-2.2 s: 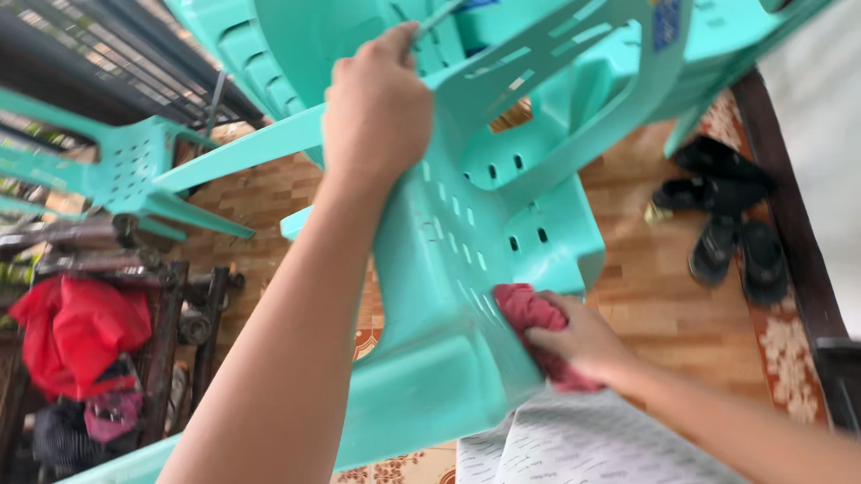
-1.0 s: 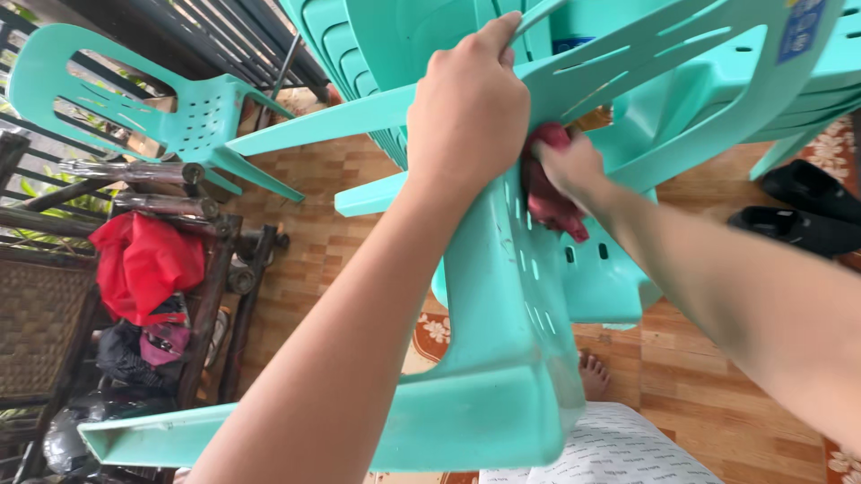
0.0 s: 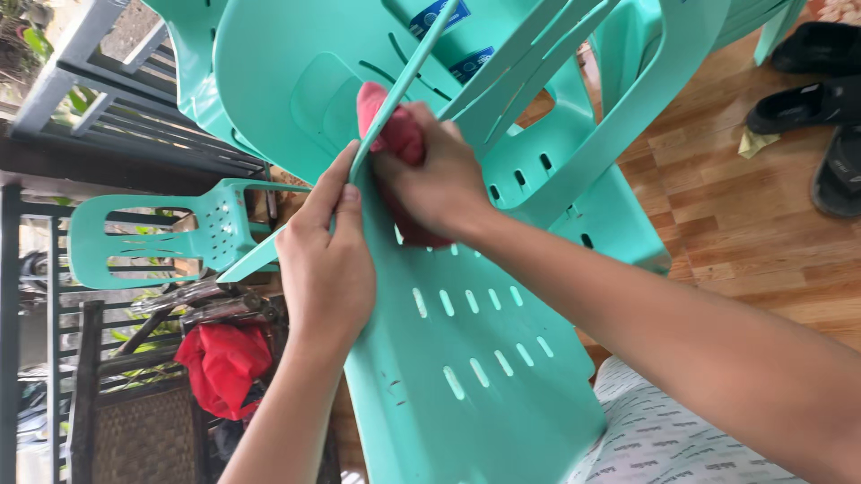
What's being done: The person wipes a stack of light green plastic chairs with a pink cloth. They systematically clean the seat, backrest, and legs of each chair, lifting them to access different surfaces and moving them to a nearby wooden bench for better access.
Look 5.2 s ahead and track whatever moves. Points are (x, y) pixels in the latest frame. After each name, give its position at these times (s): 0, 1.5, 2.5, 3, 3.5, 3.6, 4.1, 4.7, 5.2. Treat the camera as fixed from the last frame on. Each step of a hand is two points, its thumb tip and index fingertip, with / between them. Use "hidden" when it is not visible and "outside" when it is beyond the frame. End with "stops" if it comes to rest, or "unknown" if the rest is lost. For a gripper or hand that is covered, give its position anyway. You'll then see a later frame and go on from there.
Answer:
light green plastic chair: (451, 309) (412, 343) (407, 298) (268, 445) (293, 475) (317, 481) (299, 463) outside outside
pink cloth: (397, 148) (416, 257) (309, 321) (297, 194) (298, 325) (322, 483) outside outside outside
left hand: (349, 190)/(349, 150) (316, 151)/(331, 132) (318, 179)/(340, 158) outside outside outside outside outside outside
right hand: (379, 164)/(402, 123) (387, 242)/(388, 178) (310, 430)/(297, 244) (289, 247)/(292, 157) (305, 374)/(282, 286) outside/(297, 437) outside outside outside

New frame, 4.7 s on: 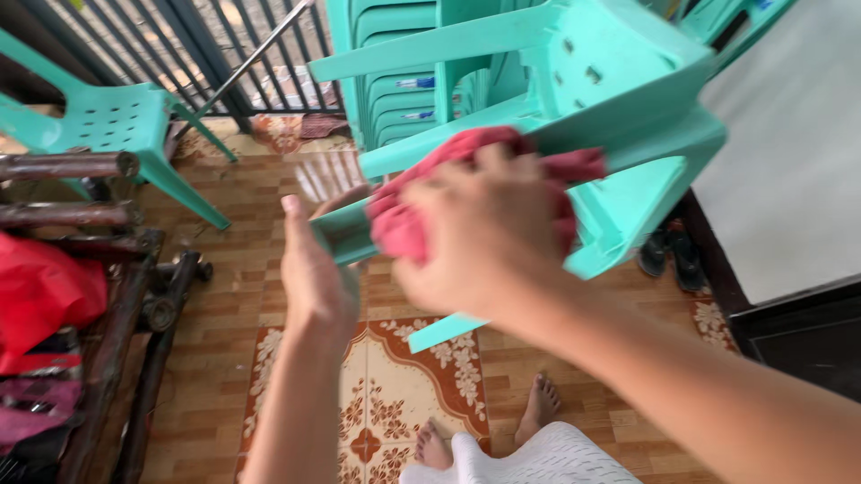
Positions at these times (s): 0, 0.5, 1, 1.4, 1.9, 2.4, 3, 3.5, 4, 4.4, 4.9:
light green plastic chair: (592, 74) (615, 92) (639, 98) (637, 85) (648, 85) (682, 81) (688, 135) (713, 159) (775, 75) (729, 108) (645, 135)
pink cloth: (451, 181) (668, 151) (560, 210) (662, 167) (525, 234) (762, 171) (694, 280) (832, 337) outside outside outside
left hand: (286, 194)/(367, 181) (368, 205)/(397, 222) (375, 219)/(404, 219) (369, 227)/(400, 219) (374, 222)/(403, 222) (442, 196)/(418, 169) (729, 111)/(665, 99) (700, 35)/(604, 24) outside (543, 52)/(531, 96) (461, 94)/(408, 144)
right hand: (426, 243)/(433, 195) (633, 178)/(647, 146) (456, 292)/(457, 240) (638, 210)/(639, 183) (496, 286)/(499, 238) (771, 151)/(813, 125) (736, 242)/(692, 250) outside/(785, 278) outside outside outside

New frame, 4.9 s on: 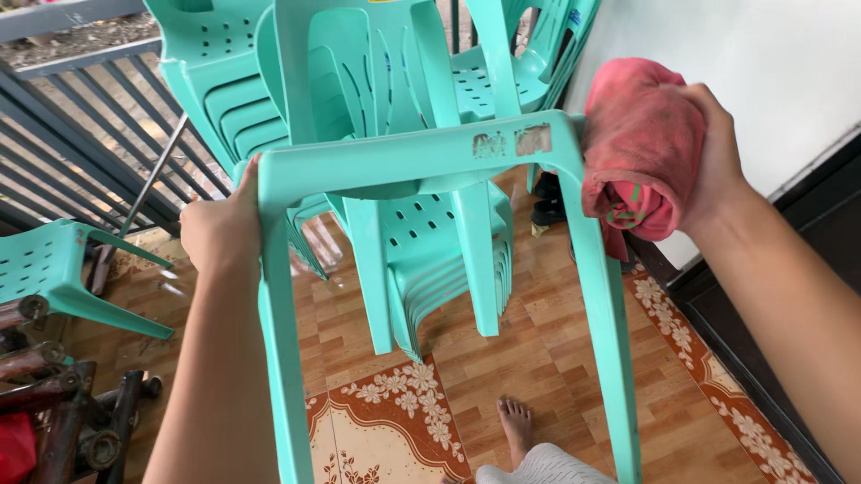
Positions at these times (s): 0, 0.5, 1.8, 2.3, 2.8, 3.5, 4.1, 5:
light green plastic chair: (417, 159) (398, 166) hidden (396, 174) (375, 169) (393, 239) (383, 256) (387, 307)
pink cloth: (643, 151) (637, 139) (632, 327) (636, 407) (577, 189) (632, 409) (610, 294) (489, 369)
left hand: (259, 161)/(233, 214) (547, 171)/(538, 96) unknown
right hand: (679, 83)/(623, 103) (659, 79)/(628, 84) (610, 347)/(616, 322) (618, 429)/(617, 401) (565, 221)/(577, 197) (604, 380)/(583, 359) (587, 240)/(556, 270) (467, 315)/(441, 338)

